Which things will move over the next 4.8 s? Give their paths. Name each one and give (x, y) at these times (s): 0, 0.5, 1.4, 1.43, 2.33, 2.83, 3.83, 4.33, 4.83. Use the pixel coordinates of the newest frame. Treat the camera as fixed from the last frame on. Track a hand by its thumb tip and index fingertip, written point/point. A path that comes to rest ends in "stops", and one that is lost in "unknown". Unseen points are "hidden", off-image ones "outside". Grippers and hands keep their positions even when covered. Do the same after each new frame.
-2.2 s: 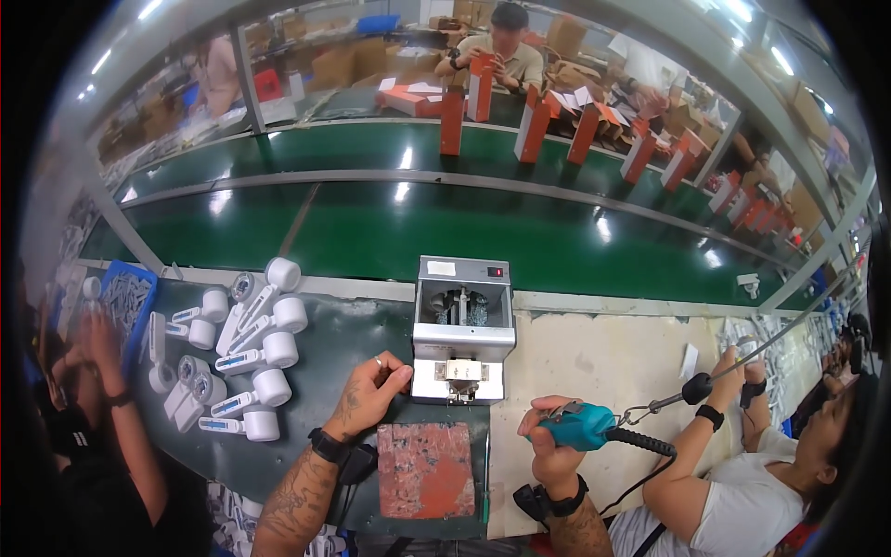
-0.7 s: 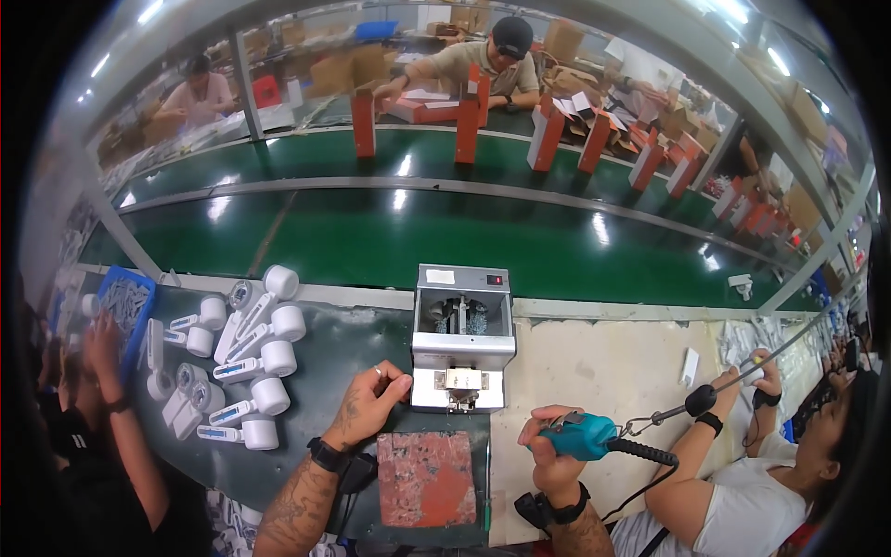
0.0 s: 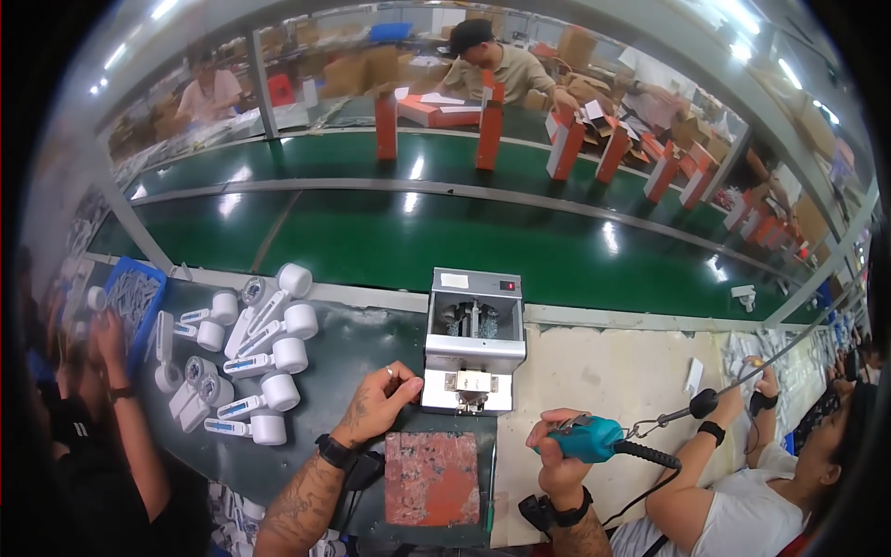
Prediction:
teal electric screwdriver: (588, 439) (594, 439) (595, 439) (595, 438) (589, 437) (591, 435) (588, 437) (579, 437) (570, 443)
right hand: (544, 445)/(550, 415) (548, 441)/(558, 414) (549, 438)/(558, 412) (549, 438)/(558, 412) (548, 443)/(554, 414) (549, 443)/(553, 412) (544, 440)/(555, 411) (535, 450)/(569, 388) (529, 454)/(540, 402)

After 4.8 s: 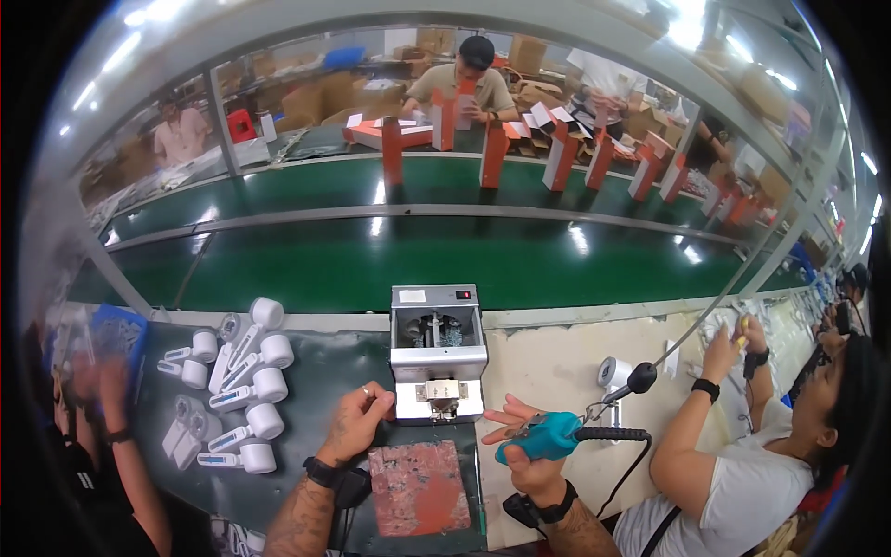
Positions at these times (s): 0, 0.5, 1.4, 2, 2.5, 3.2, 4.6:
teal electric screwdriver: (546, 437) (543, 436) (544, 441) (579, 485) (593, 505) (586, 426) (498, 426)
white handheld fan: (614, 391) (614, 391) (614, 391) (614, 391) (601, 404) (461, 464) (447, 466)
left hand: (389, 395)/(389, 409) (388, 395)/(387, 410) (387, 399)/(386, 409) (601, 410)/(581, 396) (594, 413)/(583, 403) (448, 474)/(448, 451) (445, 480)/(445, 452)
right hand: (505, 452)/(511, 402) (494, 447)/(512, 399) (505, 454)/(543, 390) (543, 497)/(562, 463) (555, 513)/(569, 482) (566, 420)/(534, 399) (462, 438)/(467, 423)

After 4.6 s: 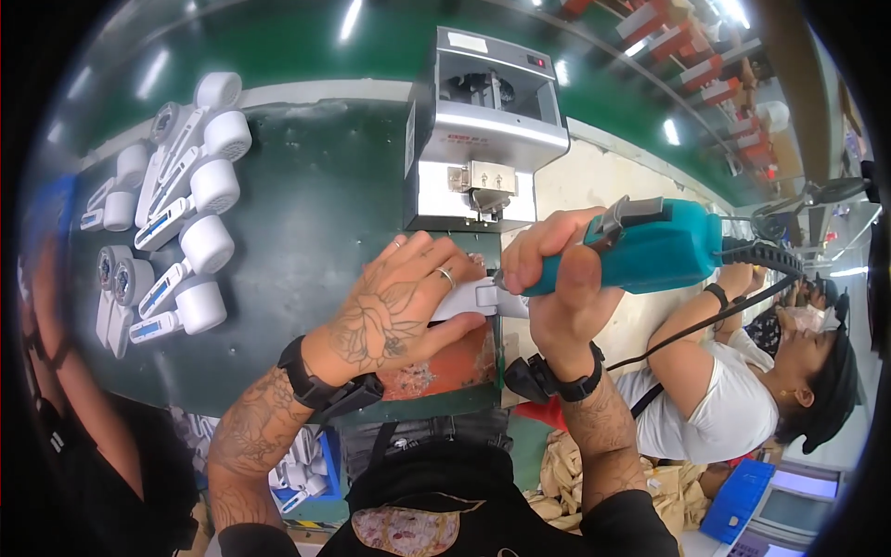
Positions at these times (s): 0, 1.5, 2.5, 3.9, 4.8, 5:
teal electric screwdriver: (626, 251) (634, 297) (714, 245) (643, 256) stops
white handheld fan: (482, 298) (479, 298) (124, 230) (66, 300) stops
left hand: (474, 318)/(473, 276) (468, 312)/(473, 277) (149, 262)/(132, 242) (406, 188)/(400, 201) (386, 185)/(387, 209) (389, 187)/(389, 211)
right hand: (587, 262)/(551, 236) (616, 320)/(561, 263) (730, 231)/(703, 203) (613, 252)/(612, 217) (605, 258)/(609, 219) (620, 257)/(612, 208)

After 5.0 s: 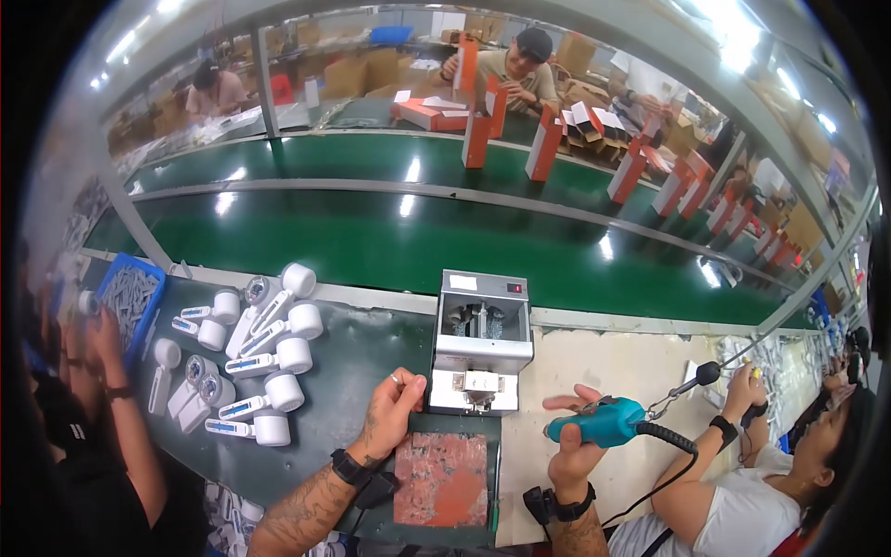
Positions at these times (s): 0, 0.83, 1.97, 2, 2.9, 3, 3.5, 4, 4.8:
teal electric screwdriver: (601, 423) (593, 438) (592, 433) (594, 432) (598, 431) (592, 431) (575, 436) (563, 428) (568, 449)
left hand: (418, 380)/(418, 397) (434, 394)/(425, 398) (431, 401)/(419, 396) (432, 401)/(419, 396) (435, 401)/(421, 398) (438, 401)/(420, 399) (434, 400)/(421, 397) (430, 394)/(419, 394) (430, 392)/(422, 396)
right hand: (570, 428)/(579, 390) (561, 448)/(559, 411) (557, 439)/(547, 418) (558, 439)/(548, 417) (563, 439)/(578, 390) (557, 441)/(572, 391) (538, 449)/(604, 391) (522, 449)/(542, 397) (539, 474)/(583, 402)

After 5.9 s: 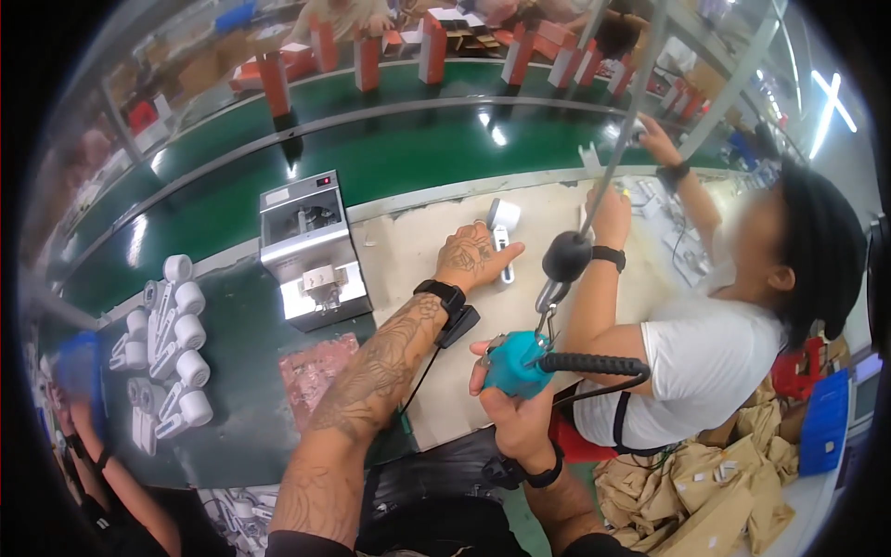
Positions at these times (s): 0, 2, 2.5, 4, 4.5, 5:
teal electric screwdriver: (518, 365) (350, 282) (350, 288) (368, 325) (418, 322) (478, 260)
white handheld fan: (503, 237) (361, 361) (361, 362) (355, 365) (369, 370) (116, 396)
left hand: (511, 250)/(482, 238) (358, 380)/(353, 350) (359, 380)/(353, 350) (356, 382)/(351, 351) (364, 388)/(360, 358) (125, 416)/(113, 406)
right hand: (484, 393)/(486, 349) (321, 304)/(335, 280) (321, 308)/(341, 302) (335, 344)/(351, 327) (399, 323)/(389, 320) (471, 244)/(455, 250)

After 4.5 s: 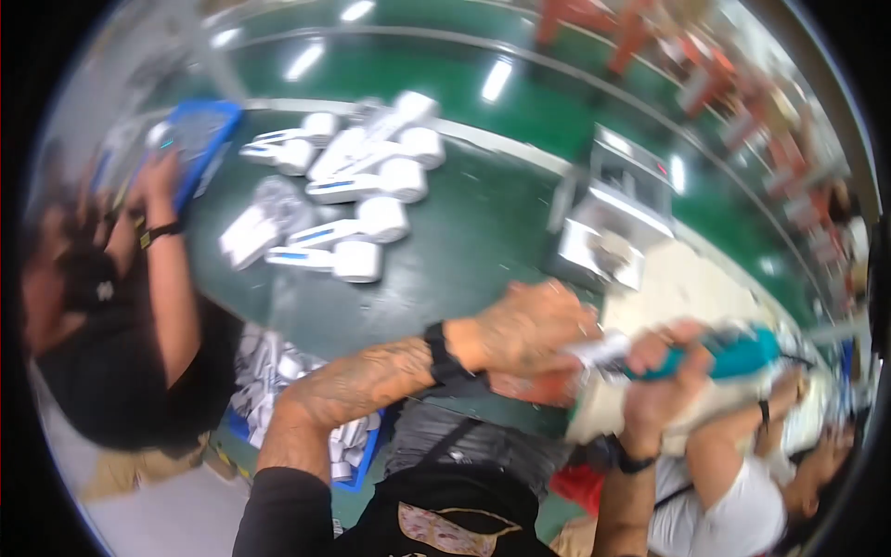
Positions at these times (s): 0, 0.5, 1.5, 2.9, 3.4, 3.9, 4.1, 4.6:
teal electric screwdriver: (707, 355) (727, 327) (695, 297) (690, 297) (689, 293) (683, 297) stops
white handheld fan: (599, 351) (232, 185) (219, 181) hidden hidden hidden hidden hidden
left hand: (572, 360)/(591, 333) (225, 211)/(215, 192) (540, 237)/(537, 238) (549, 260)/(534, 245) stops
right hand: (700, 348)/(672, 332) (735, 314)/(714, 305) (673, 278)/(671, 269) (667, 279)/(669, 270) (670, 277)/(666, 269) (659, 281)/(662, 271) (656, 279)/(661, 269) (662, 284)/(659, 277)

